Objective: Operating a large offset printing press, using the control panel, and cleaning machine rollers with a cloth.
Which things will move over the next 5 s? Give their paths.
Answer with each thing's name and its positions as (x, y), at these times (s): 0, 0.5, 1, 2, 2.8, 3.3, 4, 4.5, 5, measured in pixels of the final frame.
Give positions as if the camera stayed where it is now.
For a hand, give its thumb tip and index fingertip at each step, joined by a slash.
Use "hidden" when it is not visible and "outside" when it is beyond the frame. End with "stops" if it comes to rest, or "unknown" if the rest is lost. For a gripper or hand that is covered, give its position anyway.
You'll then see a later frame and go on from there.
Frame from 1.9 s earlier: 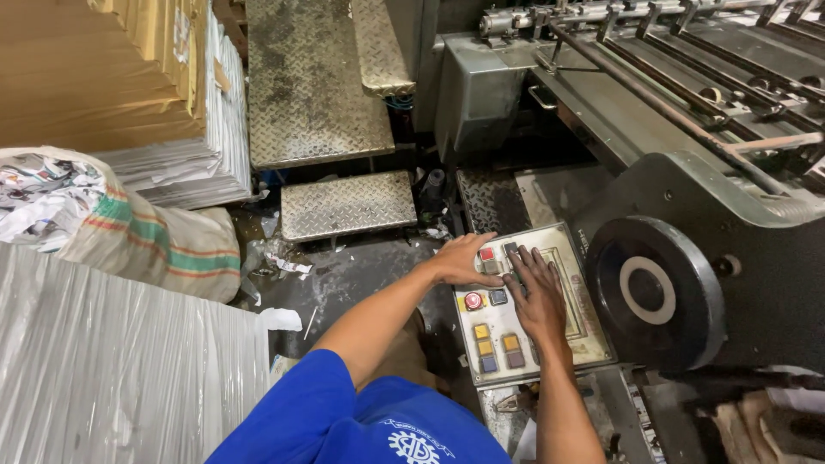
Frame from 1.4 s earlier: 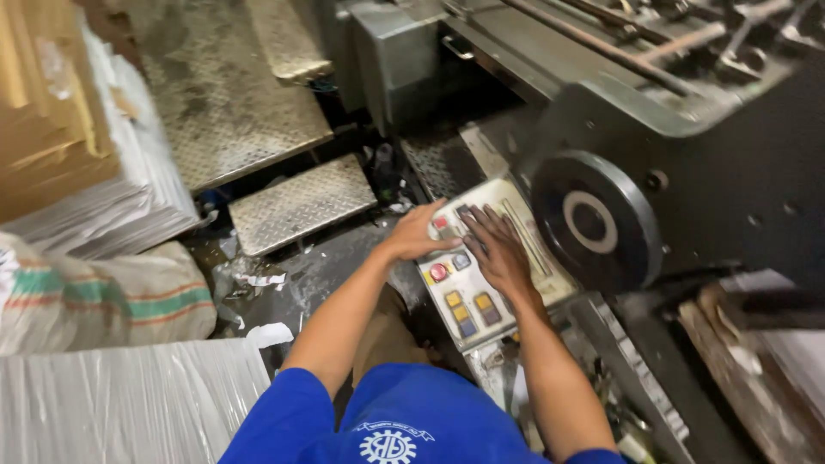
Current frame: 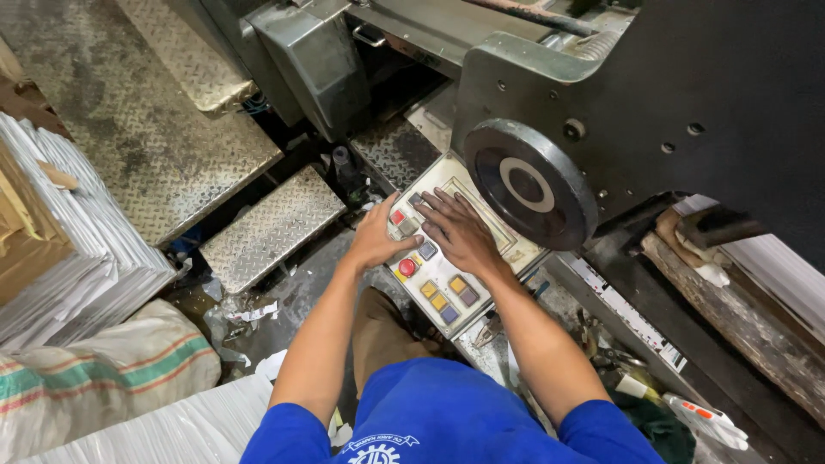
left hand: (420, 243)/(396, 191) (420, 235)/(397, 189) (420, 235)/(395, 187) (410, 244)/(390, 195) (406, 194)/(409, 172) (406, 193)/(408, 173) (415, 188)/(420, 167) (435, 210)/(424, 182) (388, 215)/(384, 201)
right hand: (425, 228)/(417, 204) (426, 230)/(417, 203) (427, 227)/(418, 199) (423, 248)/(416, 217) outside outside outside outside outside

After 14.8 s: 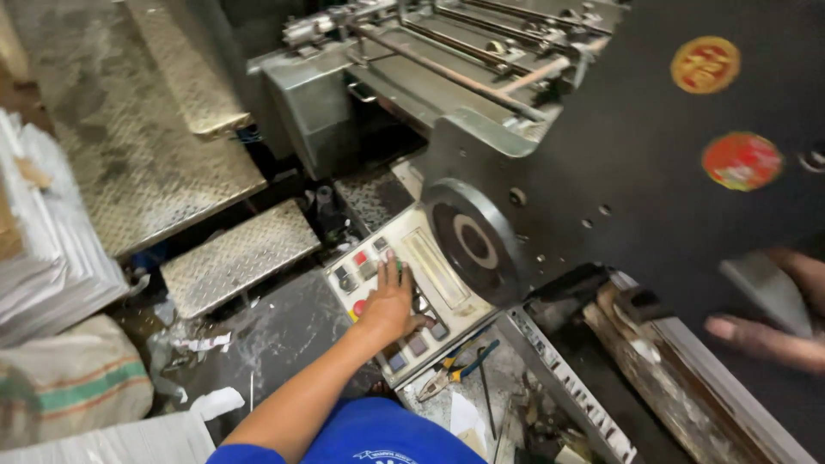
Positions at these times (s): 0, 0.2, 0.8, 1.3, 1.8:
right hand: (724, 331)/(749, 278) (708, 331)/(733, 277) (707, 325)/(730, 273) (708, 330)/(727, 275) (715, 331)/(731, 281)

